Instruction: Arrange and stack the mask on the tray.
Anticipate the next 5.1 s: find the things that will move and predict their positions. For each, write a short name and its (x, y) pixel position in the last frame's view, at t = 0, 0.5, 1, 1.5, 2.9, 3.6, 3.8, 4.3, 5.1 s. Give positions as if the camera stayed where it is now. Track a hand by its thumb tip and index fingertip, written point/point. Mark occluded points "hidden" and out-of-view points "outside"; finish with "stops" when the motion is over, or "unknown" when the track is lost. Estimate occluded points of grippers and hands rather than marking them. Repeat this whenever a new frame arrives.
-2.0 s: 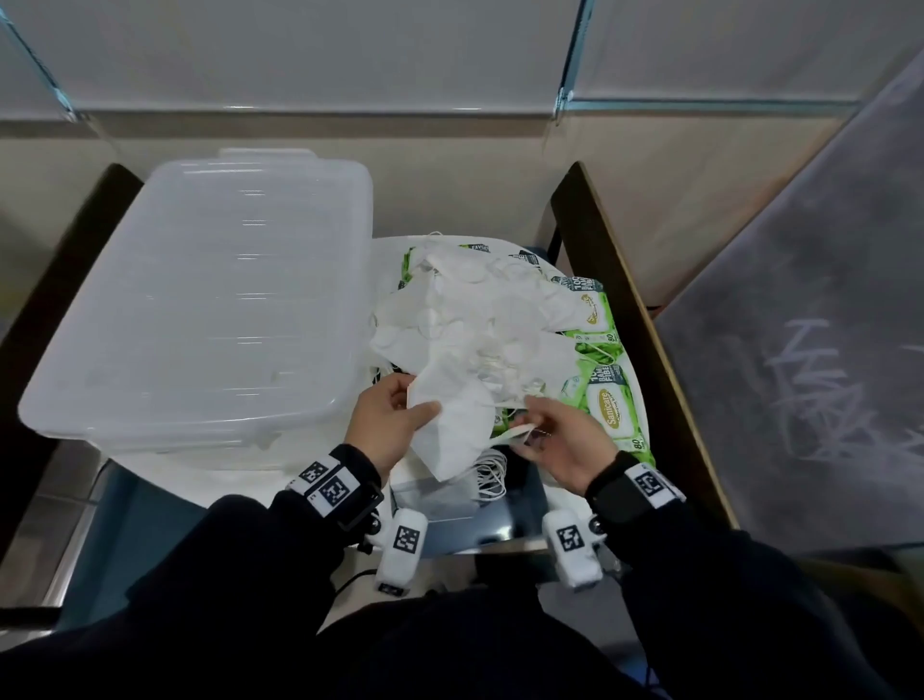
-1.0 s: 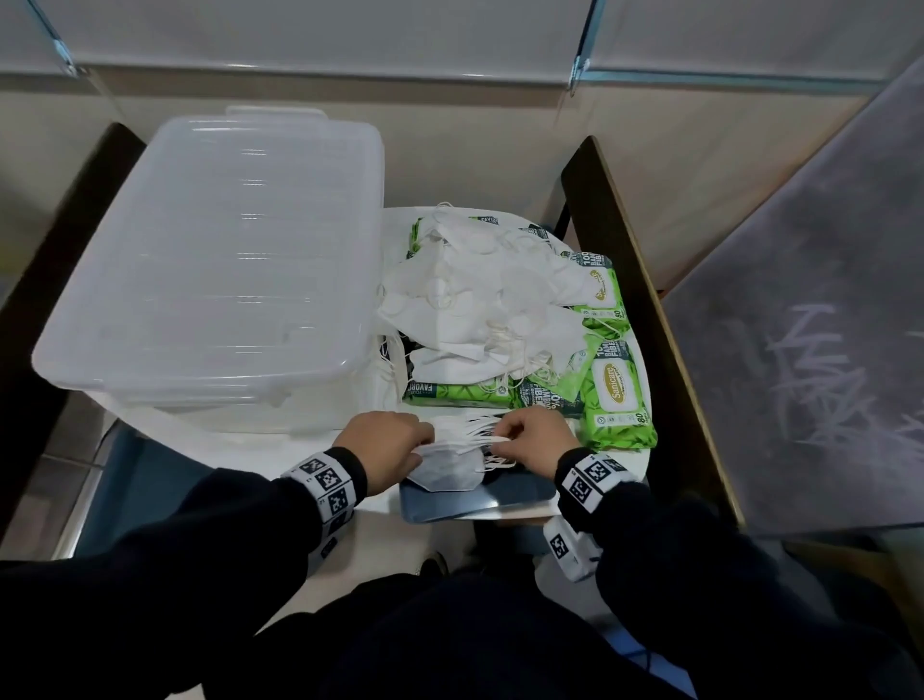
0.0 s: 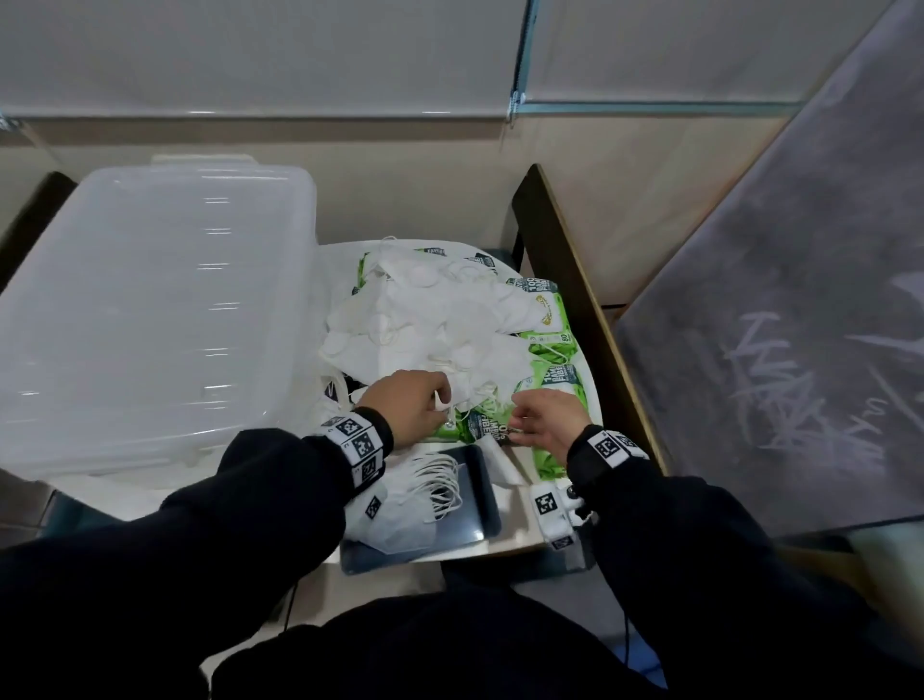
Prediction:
white folded mask: hidden hidden hidden hidden (434, 373) (452, 365) (459, 339) (485, 329) (415, 465)
white folded mask: hidden hidden (512, 307) (512, 307) (516, 309) (521, 309) (551, 298) (491, 326) (417, 460)
long white mask: hidden (513, 345) (501, 352) (497, 350) (533, 390) stops
left hand: (443, 412)/(445, 401) (498, 406)/(502, 357) (396, 322)/(411, 316) (499, 356)/(512, 347) (417, 355)/(419, 326) (447, 361)/(427, 364) (450, 321)/(445, 331) (494, 302)/(495, 314) (400, 444)/(389, 439)
right hand: (515, 403)/(516, 402) (510, 371)/(503, 370) (525, 355)/(527, 340) (521, 359)/(515, 348) (535, 324)/(544, 312) (535, 319)/(537, 314) (564, 306)/(561, 303) (512, 298)/(504, 304) (450, 458)/(451, 451)

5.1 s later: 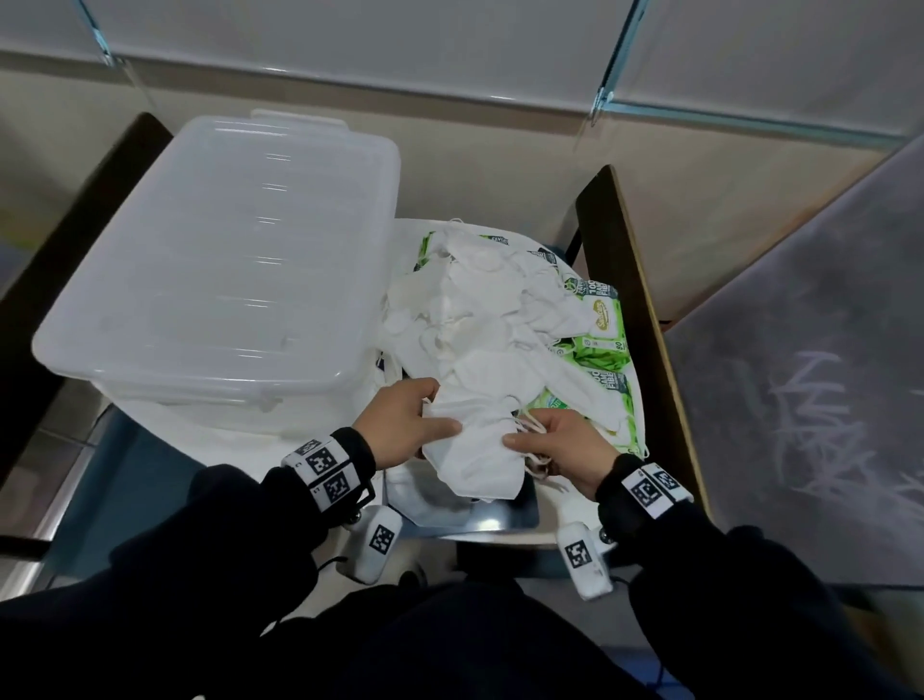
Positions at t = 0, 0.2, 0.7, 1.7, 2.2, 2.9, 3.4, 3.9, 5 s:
white folded mask: (474, 445) (451, 454) (450, 458) (433, 498) (436, 497) hidden hidden hidden hidden
white folded mask: (476, 440) (454, 450) (454, 453) (435, 492) (438, 491) hidden hidden hidden hidden
white folded mask: hidden (497, 379) (497, 379) (497, 379) (497, 379) (517, 367) (532, 329) (558, 333) (466, 389)
white folded mask: hidden hidden hidden (566, 316) (566, 316) (566, 316) (555, 317) (614, 328) (543, 385)
left hand: (460, 422)/(450, 415) (432, 444)/(439, 421) (438, 429)/(429, 430) (411, 487)/(410, 476) (421, 469)/(415, 459) (526, 414)/(523, 360) (530, 303)/(538, 300) (528, 321)/(538, 302) (440, 367)/(459, 357)
right hand: (505, 443)/(506, 437) (518, 422)/(525, 428) (484, 467)/(488, 459) (478, 497)/(481, 486) (521, 447)/(519, 444) (601, 329)/(601, 322) (574, 315)/(578, 310) (644, 337)/(659, 316) (553, 404)/(568, 368)

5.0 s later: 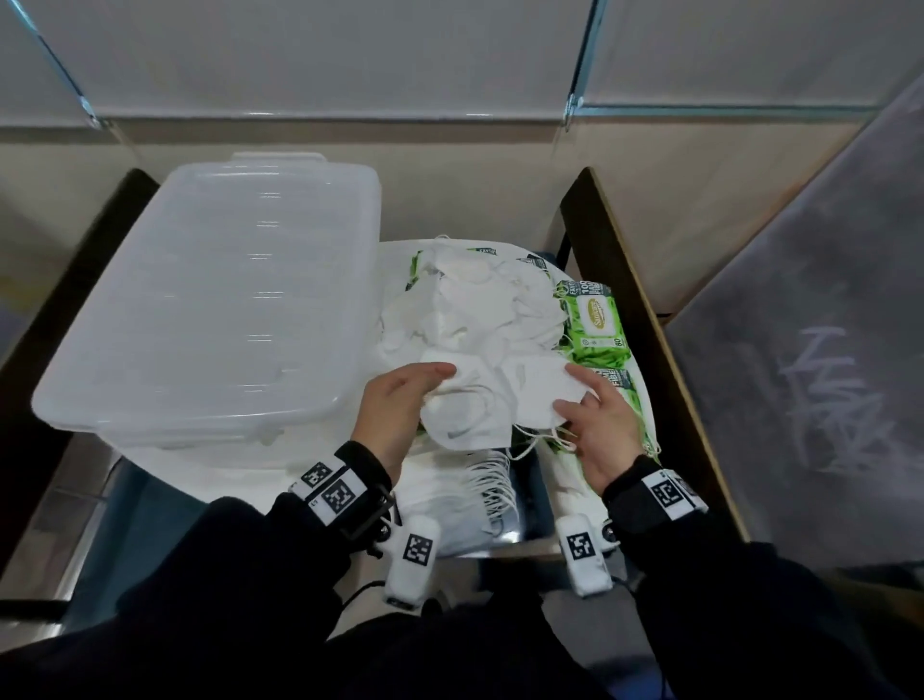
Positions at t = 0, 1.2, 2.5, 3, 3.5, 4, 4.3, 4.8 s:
white folded mask: (465, 401) (496, 411) (461, 417) (468, 459) (457, 522) (451, 521) (448, 523) hidden
white folded mask: (543, 390) (507, 406) (466, 414) (471, 455) (458, 515) (452, 514) (450, 517) hidden
left hand: (436, 382)/(454, 370) (463, 423)/(453, 382) (439, 447)/(433, 427) (454, 441)/(454, 397) (430, 488)/(434, 490) (419, 504)/(431, 501) (421, 511)/(422, 506) (402, 495)/(413, 461)
right hand: (555, 407)/(566, 370) (535, 424)/(533, 434) (551, 425)/(563, 447) (494, 458)/(500, 455) (504, 487)/(509, 482) (503, 473)/(505, 469) (491, 464)/(507, 453) (473, 454)/(470, 474)

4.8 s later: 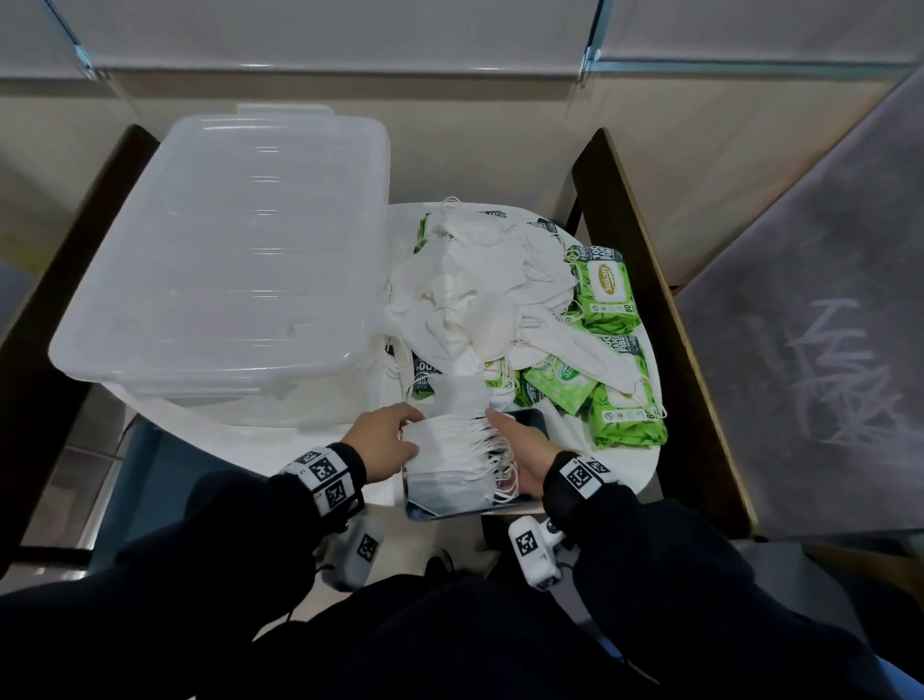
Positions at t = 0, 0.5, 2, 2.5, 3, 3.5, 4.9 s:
stack of white masks: (455, 460) (466, 445) (457, 459) (443, 459) (458, 466) stops
left hand: (411, 452)/(422, 421) (427, 466)/(440, 386) (433, 442)/(424, 398) (411, 421)/(409, 411) (491, 366)/(492, 341) (542, 311)/(536, 254) (567, 299)/(565, 263)
right hand: (481, 414)/(478, 435) (510, 400)/(482, 416) (499, 419)/(495, 428) (476, 408)/(464, 430) (560, 352)/(550, 359) (587, 286)/(586, 291) (648, 299)/(645, 284)

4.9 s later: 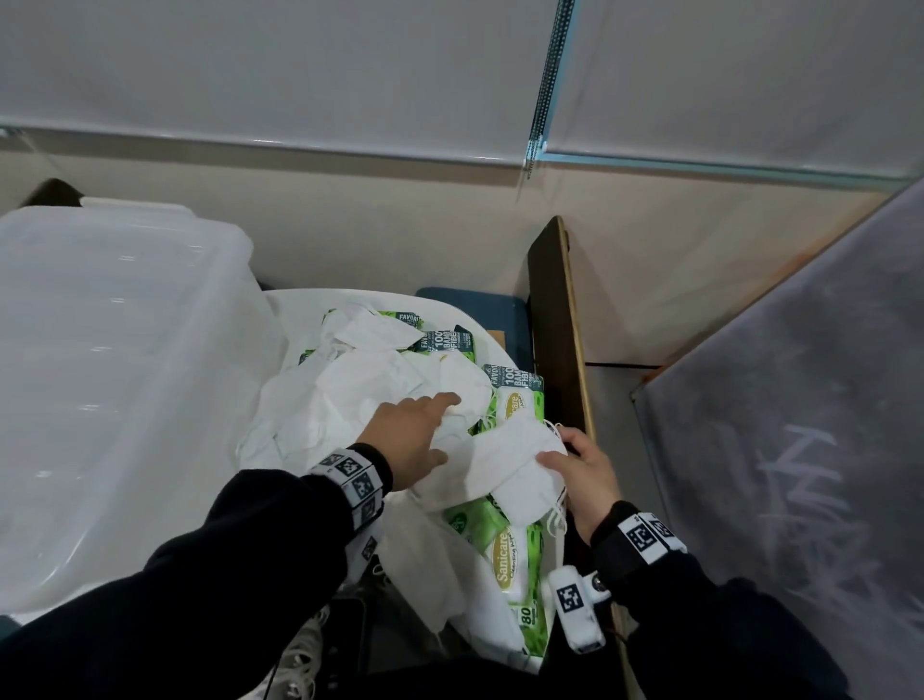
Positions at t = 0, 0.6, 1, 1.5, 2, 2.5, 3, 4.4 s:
white folded mask: (520, 466) (508, 490) (508, 529) (515, 516) (506, 472) (477, 476) (443, 454) (258, 580)
white folded mask: hidden hidden (425, 511) (425, 503) (377, 431) (449, 480) (424, 463) (206, 616)
left hand: (445, 452)/(452, 403) (431, 464)/(439, 420) (426, 439)/(449, 425) (421, 428)/(438, 437) (378, 352)/(398, 333) (476, 432)/(489, 412) (421, 453)/(418, 441) (220, 554)/(229, 545)
right hand: (541, 463)/(543, 441) (505, 473)/(509, 446) (500, 509)/(492, 497) (513, 499)/(510, 488) (501, 440)/(528, 421) (490, 413)/(448, 424) (443, 470)/(442, 450) (308, 613)/(299, 621)

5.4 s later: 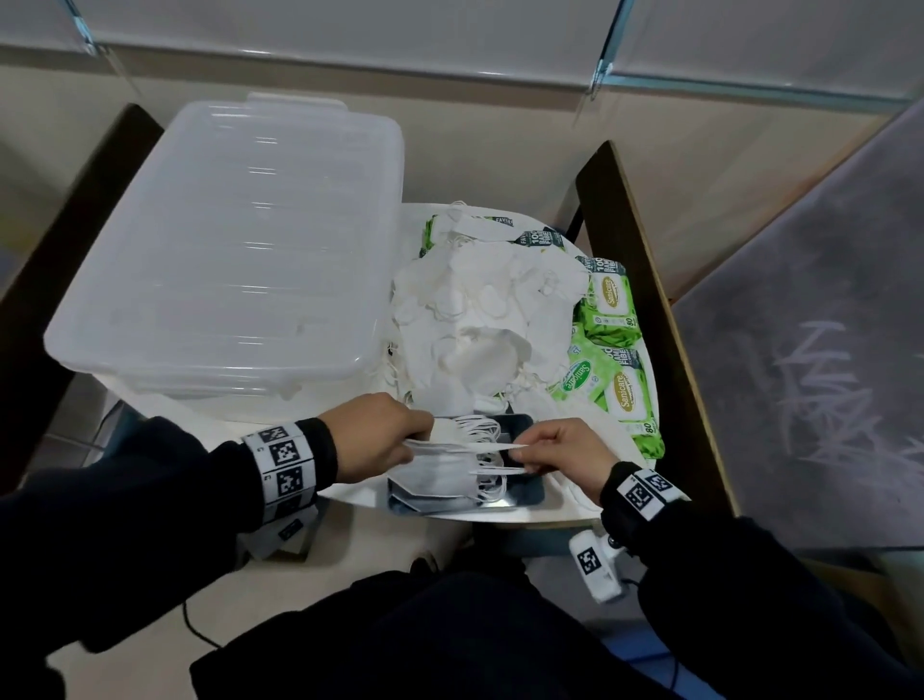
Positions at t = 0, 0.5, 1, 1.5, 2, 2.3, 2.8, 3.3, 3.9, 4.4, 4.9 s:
white folded mask: (437, 468) (446, 487) hidden hidden hidden hidden hidden hidden hidden hidden hidden
white folded mask: (436, 473) (443, 493) hidden hidden hidden hidden hidden hidden hidden hidden hidden
stack of white masks: (450, 455) (450, 455) (454, 465) (456, 465) (459, 459) (462, 458) (461, 447) (467, 451) (464, 474) stops
long white mask: (599, 430) (599, 430) (599, 430) (599, 430) (599, 430) (599, 430) (599, 430) (599, 430) (562, 441) (587, 397) (571, 389)
left hand: (409, 450)/(409, 442) (400, 478)/(413, 472) (425, 471)/(423, 449) (423, 499)/(445, 425) (417, 497)/(435, 422) (429, 482)/(440, 428) (457, 468)/(453, 394) (490, 448)/(486, 380) (543, 394)/(566, 387) (556, 347)/(553, 326) (517, 300)/(512, 278)
right hand: (515, 457)/(518, 455) (483, 475)/(486, 468) (481, 432)/(486, 441) (477, 421)/(450, 437) (488, 418)/(462, 432) (482, 415)/(463, 434) (484, 415)/(469, 440) (508, 408)/(499, 437) (572, 419)/(580, 401) (601, 377)/(588, 360) (555, 337)/(577, 344)

